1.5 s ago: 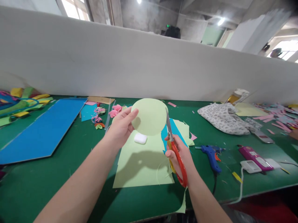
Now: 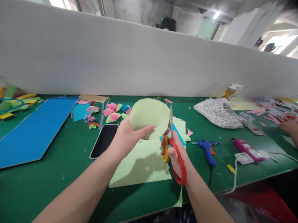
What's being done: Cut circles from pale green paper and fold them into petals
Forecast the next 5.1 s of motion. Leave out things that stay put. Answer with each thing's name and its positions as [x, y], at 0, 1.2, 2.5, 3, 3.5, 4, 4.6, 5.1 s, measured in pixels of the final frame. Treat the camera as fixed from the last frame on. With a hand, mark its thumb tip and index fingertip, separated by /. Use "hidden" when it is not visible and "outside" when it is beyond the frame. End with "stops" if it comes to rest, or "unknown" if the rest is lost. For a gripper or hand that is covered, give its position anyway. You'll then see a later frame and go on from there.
pale green paper circle: [150, 119] [143, 109] [148, 114] [147, 114] [144, 112] [141, 110] [145, 116] [148, 119]
left hand: [156, 125]/[149, 114] [141, 116]/[136, 100] [147, 118]/[142, 107] [147, 118]/[140, 105] [142, 115]/[134, 100] [138, 112]/[130, 97] [142, 114]/[137, 104] [145, 118]/[140, 108]
right hand: [170, 149]/[162, 136] [162, 149]/[161, 140] [169, 151]/[161, 136] [168, 149]/[161, 138] [163, 150]/[161, 140] [155, 147]/[160, 141] [168, 157]/[159, 136] [168, 153]/[160, 136]

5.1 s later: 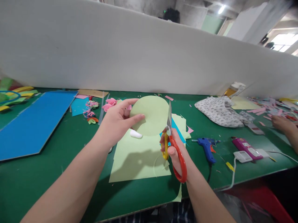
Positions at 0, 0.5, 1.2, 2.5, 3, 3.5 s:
pale green paper circle: [150, 115] [151, 116] [151, 116] [141, 112] [141, 113] [140, 114]
left hand: [146, 114]/[141, 103] [147, 116]/[143, 105] [148, 116]/[143, 104] [137, 108]/[131, 93] unknown
right hand: [170, 149]/[161, 133] [175, 151]/[161, 131] [173, 148]/[162, 134] [162, 147]/[159, 139] [160, 154]/[158, 141] [168, 155]/[157, 134]

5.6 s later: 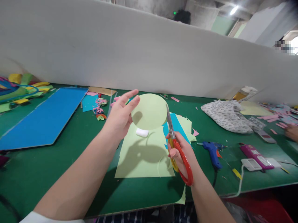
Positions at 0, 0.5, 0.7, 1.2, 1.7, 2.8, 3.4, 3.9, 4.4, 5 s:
pale green paper circle: [149, 111] [155, 110] [156, 110] [158, 113] [157, 113] [158, 112] [156, 111] [154, 109] [153, 106] [156, 106]
left hand: [141, 95]/[139, 92] [160, 114]/[156, 109] [161, 115]/[157, 111] [164, 120]/[160, 115] [164, 119]/[160, 113] [164, 120]/[159, 112] [162, 119]/[156, 110] [160, 115]/[153, 107] [157, 112]/[150, 104] [155, 113]/[150, 103]
right hand: [168, 150]/[166, 140] [179, 153]/[166, 132] [179, 156]/[166, 131] [180, 151]/[167, 133] [180, 152]/[166, 134] [179, 147]/[168, 136] [177, 148]/[168, 137] [174, 146]/[168, 138] [166, 144]/[168, 138] [182, 155]/[168, 134]

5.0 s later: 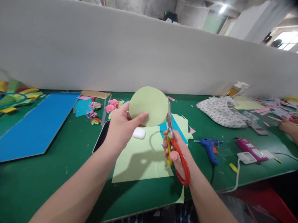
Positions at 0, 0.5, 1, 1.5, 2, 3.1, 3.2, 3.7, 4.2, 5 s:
pale green paper circle: [149, 107] [155, 113] [155, 112] [153, 111] [150, 109] [140, 104] [140, 108] [146, 116] [148, 117] [145, 114]
left hand: [148, 114]/[143, 104] [155, 120]/[150, 111] [154, 119]/[150, 109] [152, 118]/[147, 107] [150, 113]/[143, 101] [135, 102]/[125, 90] [139, 104]/[124, 88] [150, 118]/[138, 90] [150, 120]/[141, 92] [147, 115]/[136, 90]
right hand: [175, 155]/[163, 134] [177, 152]/[165, 132] [177, 150]/[166, 133] [175, 149]/[166, 135] [171, 147]/[165, 137] [157, 150]/[162, 141] [158, 152]/[161, 141] [175, 163]/[159, 135] [174, 156]/[162, 137] [169, 155]/[161, 140]

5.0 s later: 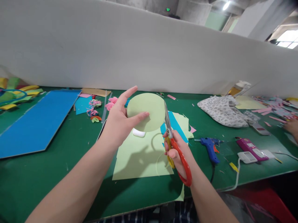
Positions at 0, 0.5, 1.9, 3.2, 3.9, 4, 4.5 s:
pale green paper circle: [146, 112] [143, 110] hidden [163, 128] [154, 117] stops
left hand: [148, 113]/[137, 88] [144, 109]/[131, 86] unknown
right hand: [171, 153]/[162, 138] [164, 150]/[163, 141] [174, 152]/[164, 136] unknown

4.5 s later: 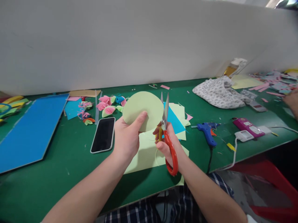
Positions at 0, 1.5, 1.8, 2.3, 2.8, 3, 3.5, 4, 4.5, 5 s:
pale green paper circle: [143, 111] [141, 109] [140, 108] [138, 107] [135, 107] [136, 108] [154, 128] [159, 119] [156, 121] [155, 127]
red and yellow handled scissors: [166, 134] [167, 134] [167, 134] [166, 134] [166, 136] [167, 136] [183, 122] [186, 122] [178, 124] [179, 123]
left hand: [146, 111]/[143, 107] [145, 109]/[143, 105] [143, 108]/[140, 104] [141, 107]/[140, 104] [139, 107]/[137, 104] [139, 109]/[137, 104] [157, 130]/[155, 127] [158, 120]/[155, 112] [154, 118]/[145, 101] [155, 115]/[153, 107]
right hand: [155, 143]/[157, 126] [156, 137]/[158, 131] [155, 137]/[158, 132] [154, 137]/[159, 132] [152, 140]/[159, 135] [152, 140]/[160, 134] [169, 124]/[173, 117] [171, 122]/[177, 116] [165, 127]/[171, 119] [167, 127]/[171, 118]

